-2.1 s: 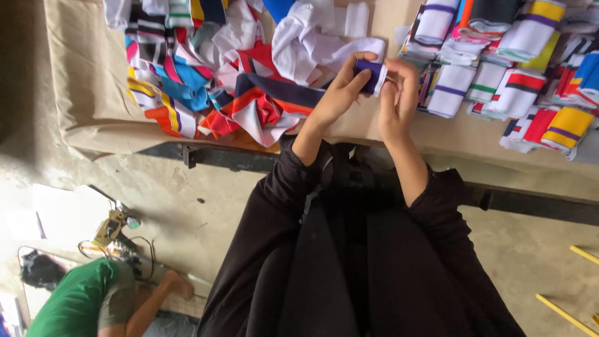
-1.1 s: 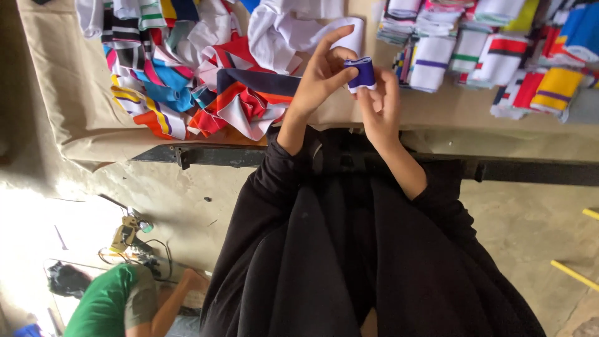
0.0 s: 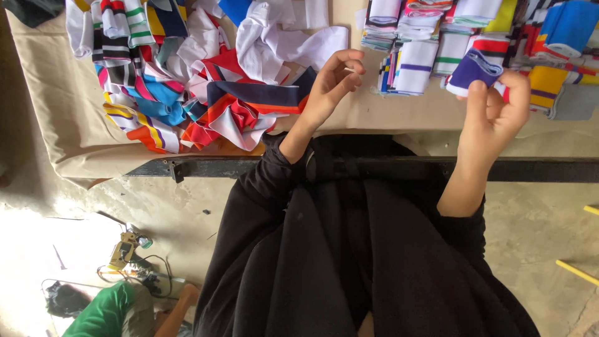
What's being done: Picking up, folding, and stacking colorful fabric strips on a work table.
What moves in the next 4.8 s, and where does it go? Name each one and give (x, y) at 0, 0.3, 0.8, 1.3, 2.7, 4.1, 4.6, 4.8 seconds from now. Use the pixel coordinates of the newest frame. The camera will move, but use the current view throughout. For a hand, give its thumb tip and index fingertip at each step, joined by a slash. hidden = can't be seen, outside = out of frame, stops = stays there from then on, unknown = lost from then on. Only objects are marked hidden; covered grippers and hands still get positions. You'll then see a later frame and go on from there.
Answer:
purple fabric strip with white edge: (473, 74) (481, 53) hidden hidden outside stops
white fabric strip with green stripe: (139, 24) (139, 24) (139, 24) (139, 24) (139, 24) (234, 66) (290, 95) (300, 86)
left hand: (356, 75)/(361, 58) (350, 71)/(356, 56) (351, 71)/(356, 57) (352, 71)/(358, 56) (207, 54)/(180, 44) (336, 103)/(344, 87) (226, 66)/(242, 46) (209, 60)/(220, 43)
right hand: (479, 81)/(492, 79) (489, 60)/(498, 52) outside outside (353, 95)/(338, 94) (350, 94)/(345, 85) (430, 112)/(426, 122) (444, 112)/(434, 120)

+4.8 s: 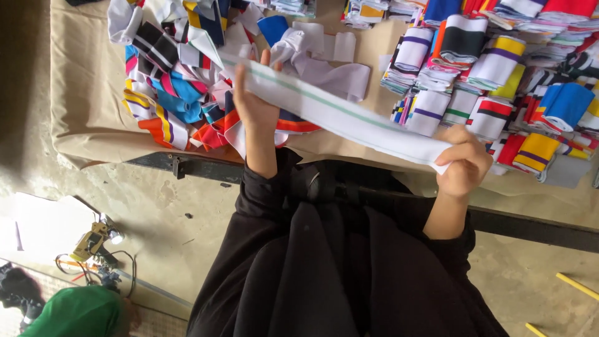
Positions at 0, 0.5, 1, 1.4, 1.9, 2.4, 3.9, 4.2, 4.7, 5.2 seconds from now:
white fabric strip with green stripe: (323, 108) (355, 112) (343, 131) (362, 134) (362, 132) (359, 121) (346, 102) (362, 114) stops
left hand: (242, 68)/(252, 55) (352, 99)/(382, 84) (330, 83)/(335, 66) (371, 111)/(373, 84) (353, 96)/(373, 90) (356, 119)/(375, 111) (336, 48)/(356, 56) (379, 70)/(388, 84) (377, 80)/(382, 93) (378, 80)/(388, 85)
right hand: (449, 156)/(439, 162) (361, 111)/(364, 83) (366, 177)/(381, 177) (373, 144)/(368, 134) (371, 102)/(374, 101) (359, 117)/(360, 99) (363, 182)/(368, 187) (387, 116)/(402, 94) (384, 92)/(386, 95) (377, 100)/(383, 98)

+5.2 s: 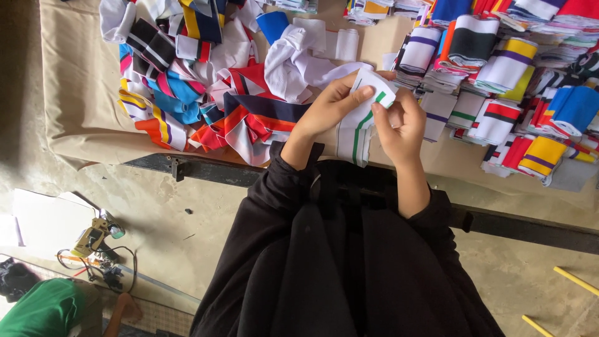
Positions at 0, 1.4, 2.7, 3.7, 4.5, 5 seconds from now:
white fabric strip with green stripe: (363, 112) (366, 121) (364, 130) (366, 118) (368, 111) (378, 116)
left hand: (379, 84)/(389, 90) (372, 89)/(376, 96) (362, 101)/(364, 94) (357, 90)/(367, 102) (366, 88)/(378, 88) (365, 90)/(379, 92)
right hand: (378, 102)/(384, 100) (398, 96)/(379, 108) (389, 103)/(378, 105) (398, 105)/(378, 108) (380, 107)/(386, 95) (400, 107)/(389, 113)

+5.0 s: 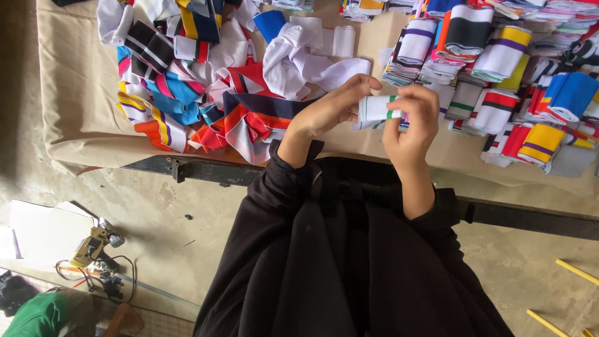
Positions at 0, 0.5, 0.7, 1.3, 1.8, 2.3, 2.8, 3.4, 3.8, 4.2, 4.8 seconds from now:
white fabric strip with green stripe: (378, 110) (381, 114) (381, 117) (384, 112) (388, 110) (389, 104) (387, 107) (386, 100) (384, 106) (404, 116) (435, 103)
left hand: (365, 85)/(378, 87) (374, 104)/(384, 82) (382, 108)/(391, 80) (376, 99)/(381, 75) (382, 98)/(392, 99) (382, 105)/(383, 95) (379, 102)/(388, 85) (380, 91)/(386, 101) (382, 106)/(389, 93) (398, 114)/(407, 86) (387, 93)/(393, 69)
right hand: (400, 100)/(390, 105) (396, 126)/(409, 90) (385, 120)/(406, 84) (394, 109)/(391, 100) (402, 103)/(401, 95) (391, 108)/(396, 94) (391, 103)/(394, 98) (401, 107)/(394, 93) (385, 115)/(394, 97) (412, 119)/(416, 114) (449, 100)/(453, 100)

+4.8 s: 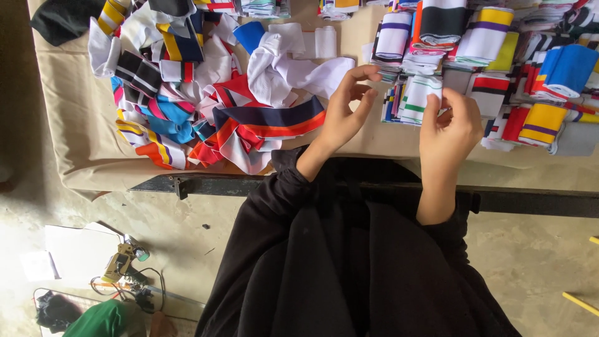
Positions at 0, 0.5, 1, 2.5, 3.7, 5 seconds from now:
white fabric strip with red and black stripes: (176, 71) (176, 71) (176, 71) (213, 58) (305, 80) (327, 111)
left hand: (372, 92)/(374, 68) (398, 111)/(394, 91) (399, 104)/(401, 104) (212, 59)/(200, 57) (282, 53)/(301, 49) (312, 61)/(324, 53)
right hand: (437, 92)/(442, 91) (426, 99)/(439, 93) (420, 104)/(425, 108) (376, 128)/(365, 128) (314, 108)/(326, 76) (354, 167)/(373, 173)

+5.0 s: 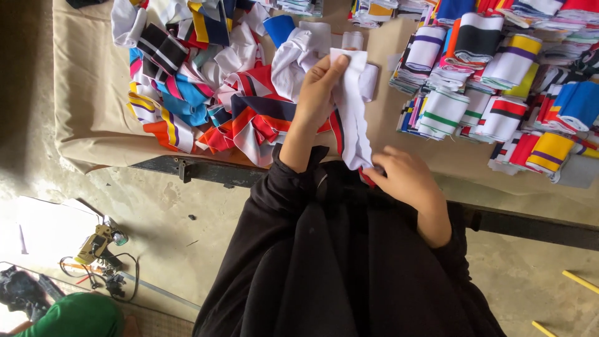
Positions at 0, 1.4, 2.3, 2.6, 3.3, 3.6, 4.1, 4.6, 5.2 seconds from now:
white fabric strip with red and black stripes: (352, 110) (362, 129) (349, 101) (348, 112) (362, 109) (365, 109) (370, 115) stops
left hand: (344, 59)/(356, 54) (356, 65)/(345, 97) (327, 60)/(349, 60) (341, 62)/(336, 84) (364, 75)/(372, 85) (371, 83)/(383, 77) (362, 95)/(379, 84) (366, 87)/(370, 94) (374, 104)/(375, 93)
right hand: (366, 170)/(383, 178) (373, 82)/(374, 84) (350, 130)/(361, 135) (356, 158)/(383, 167) (366, 99)/(369, 100) (372, 97)/(375, 107) (387, 97)/(379, 91) (397, 96)/(384, 91) (388, 97)/(390, 93)

